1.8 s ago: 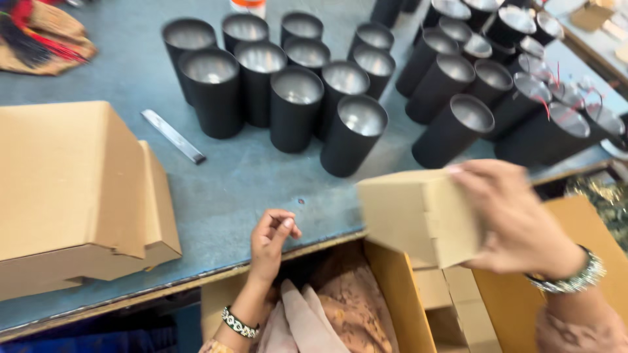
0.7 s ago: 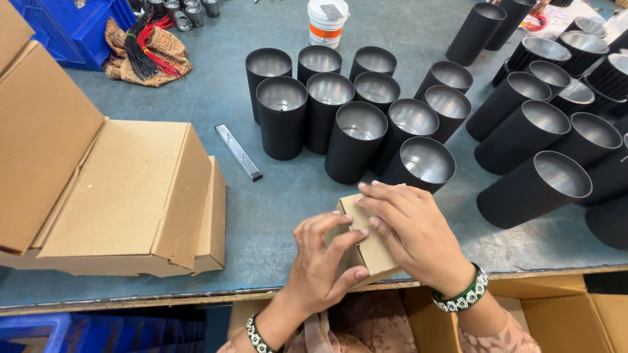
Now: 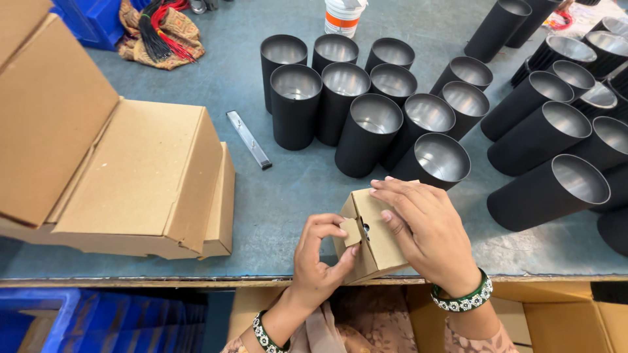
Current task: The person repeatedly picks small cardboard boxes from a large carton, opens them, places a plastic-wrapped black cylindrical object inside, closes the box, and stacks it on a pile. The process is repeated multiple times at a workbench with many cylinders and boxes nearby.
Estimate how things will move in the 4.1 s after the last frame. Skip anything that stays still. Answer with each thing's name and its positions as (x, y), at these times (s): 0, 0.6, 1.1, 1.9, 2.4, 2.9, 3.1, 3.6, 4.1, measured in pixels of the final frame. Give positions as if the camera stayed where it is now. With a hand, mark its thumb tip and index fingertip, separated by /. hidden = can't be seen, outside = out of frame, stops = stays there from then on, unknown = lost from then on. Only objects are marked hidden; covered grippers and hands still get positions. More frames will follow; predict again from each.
small cardboard box: (375, 235) (382, 236) (370, 234) (384, 225) (384, 233) (386, 240) (378, 240) (379, 230) (382, 237)
left hand: (354, 246)/(340, 229) (362, 264)/(345, 241) (366, 267)/(344, 255) (366, 275)/(354, 268) (362, 246)/(354, 224) (378, 203)/(375, 185) (329, 170)/(336, 156) (342, 349)/(334, 348) (303, 257)/(297, 254)
right hand: (383, 213)/(374, 191) (391, 222)/(406, 181) (357, 244)/(377, 154) (443, 131)/(429, 112) (456, 201)/(471, 182) (386, 271)/(411, 237) (385, 269)/(409, 239) (373, 285)/(417, 228) (369, 300)/(386, 270)

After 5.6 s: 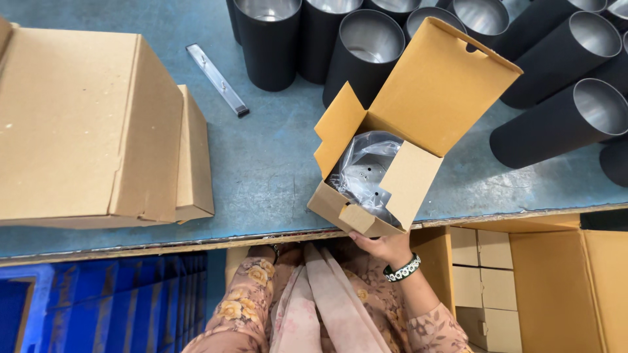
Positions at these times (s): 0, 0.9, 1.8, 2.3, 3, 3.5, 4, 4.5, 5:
small cardboard box: (375, 181) (370, 183) (369, 184) (370, 185) (374, 192) (370, 185) (359, 185) (352, 199) (364, 224)
black metal cylinder: (367, 175) (367, 175) (367, 175) (367, 175) (379, 172) (385, 166) (355, 152) (370, 157) (508, 97)
clear plastic bag: (363, 173) (363, 173) (363, 173) (369, 173) (395, 181) (402, 164) (356, 148) (383, 165) (398, 171)
left hand: (296, 204)/(290, 196) (299, 209)/(293, 198) (333, 278)/(340, 261) (334, 296)/(358, 268) (369, 170)/(378, 153) (380, 190)/(378, 177) (359, 206)/(359, 182) (335, 198)/(338, 183) (387, 185)/(395, 146)
right hand: (353, 234)/(363, 215) (367, 236)/(375, 172) (449, 215)/(450, 193) (397, 196)/(394, 192) (437, 203)/(439, 204) (385, 239)/(444, 167) (334, 212)/(417, 142) (337, 216)/(413, 133) (381, 181)/(493, 112)

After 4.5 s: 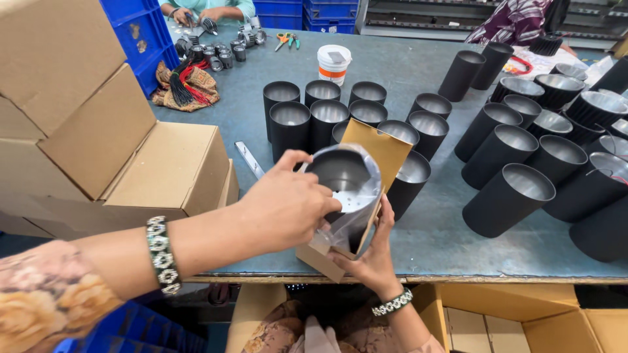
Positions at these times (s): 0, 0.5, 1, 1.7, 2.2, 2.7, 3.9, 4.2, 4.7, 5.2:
small cardboard box: (339, 240) (342, 243) (349, 229) (347, 239) (357, 222) (361, 231) (359, 220) stops
black metal cylinder: (343, 196) (354, 123) (297, 150) (311, 163) stops
clear plastic bag: (351, 201) (362, 205) (354, 213) (349, 213) (356, 213) (338, 210) hidden hidden hidden hidden
left hand: (320, 226)/(323, 217) (328, 174)/(330, 154) (299, 153)/(303, 148) (347, 168)/(348, 131) (349, 276)/(357, 227) (330, 231)/(312, 177) (349, 285)/(348, 267) (347, 280)/(345, 258) (347, 251)/(333, 231) (348, 245)/(336, 225)
right hand: (327, 257)/(384, 194) (354, 216)/(417, 167) (386, 228)/(369, 215) (364, 223)/(378, 228) (368, 234)/(409, 181) (354, 245)/(369, 230) (359, 233)/(361, 224) (356, 248)/(358, 230) (354, 244)/(361, 232) (348, 250)/(361, 233)

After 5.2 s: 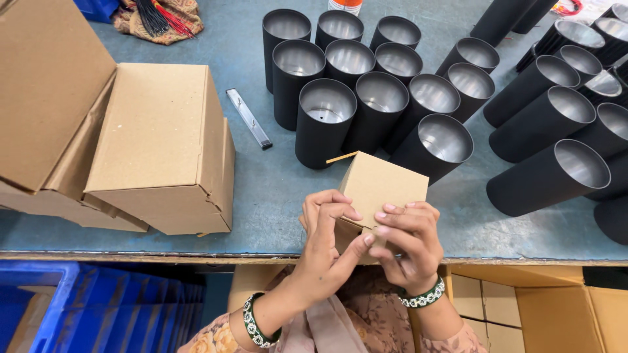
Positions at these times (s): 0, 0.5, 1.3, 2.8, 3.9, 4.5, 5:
small cardboard box: (381, 201) (387, 209) (129, 88) hidden (98, 79) stops
small cardboard box: hidden hidden hidden (464, 352) (541, 298) (381, 207) (380, 205)
left hand: (369, 237)/(357, 214) (375, 230)/(418, 177) (161, 185)/(192, 162) (256, 234)/(244, 216) (295, 235)/(291, 218) (357, 256)/(351, 219) (367, 270)/(356, 236)
right hand: (370, 245)/(387, 227) (393, 221)/(411, 218) (441, 261)/(462, 245) (428, 317)/(480, 323) outside/(582, 317) (397, 213)/(393, 178) (399, 213)/(393, 180)

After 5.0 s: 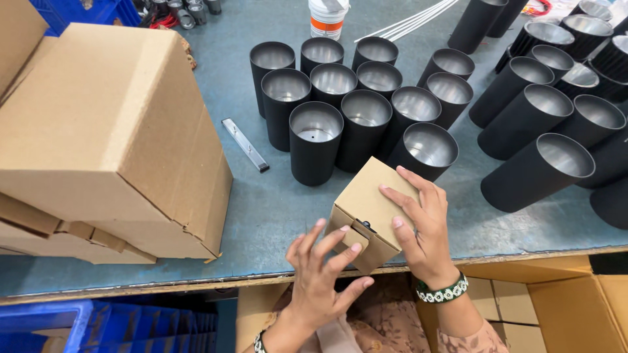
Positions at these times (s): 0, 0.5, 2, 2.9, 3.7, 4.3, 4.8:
small cardboard box: (375, 214) (373, 216) (372, 218) (367, 229) (375, 233) (371, 236) (379, 246)
clear plastic bag: hidden hidden (383, 235) (383, 235) (383, 235) (394, 239) (409, 249)
left hand: (370, 279)/(355, 247) (356, 266)/(349, 257) (350, 239)/(341, 210) (324, 200)/(341, 191) (313, 186)/(335, 172) (351, 215)/(344, 205) (384, 219)/(391, 187)
right hand: (394, 220)/(384, 189) (369, 222)/(388, 171) (383, 230)/(378, 201) (394, 267)/(383, 218) (449, 270)/(447, 247) (429, 234)/(425, 231) (464, 276)/(492, 226)

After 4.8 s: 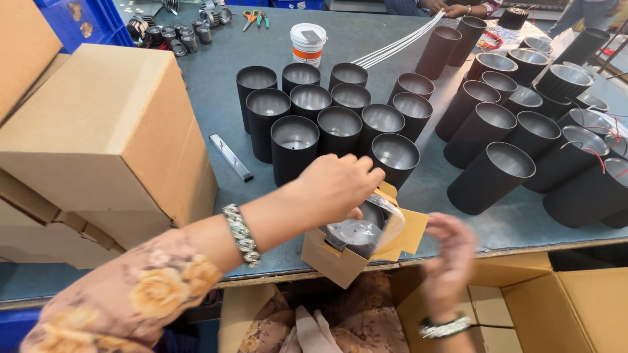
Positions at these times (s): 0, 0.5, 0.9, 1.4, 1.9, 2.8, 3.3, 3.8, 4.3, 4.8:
small cardboard box: (351, 240) (345, 231) (345, 234) (346, 227) (354, 232) (434, 237) (411, 230) (378, 232) (376, 237) (370, 223)
black metal cylinder: (357, 226) (357, 226) (350, 222) (349, 198) (340, 98) (343, 166) (350, 152) stops
clear plastic bag: (365, 221) (360, 206) (362, 200) (362, 200) (362, 200) (438, 199) (410, 191) (372, 185) (376, 169) (352, 163)
left hand: (355, 215)/(360, 186) (354, 161)/(357, 153) (370, 233)/(356, 236) (348, 230)/(344, 224) (300, 118)/(289, 84) (346, 182)/(350, 173) (366, 179)/(363, 137) (369, 251)/(389, 242) (364, 248)/(369, 234) (363, 243)/(341, 181)
right hand: (424, 260)/(448, 217) (332, 266)/(352, 240) (331, 265)/(356, 230) (332, 258)/(367, 217) (343, 263)/(370, 228) (402, 273)/(431, 251) (382, 267)/(407, 248) (347, 278)/(369, 249) (347, 283)/(374, 254) (407, 264)/(397, 220)

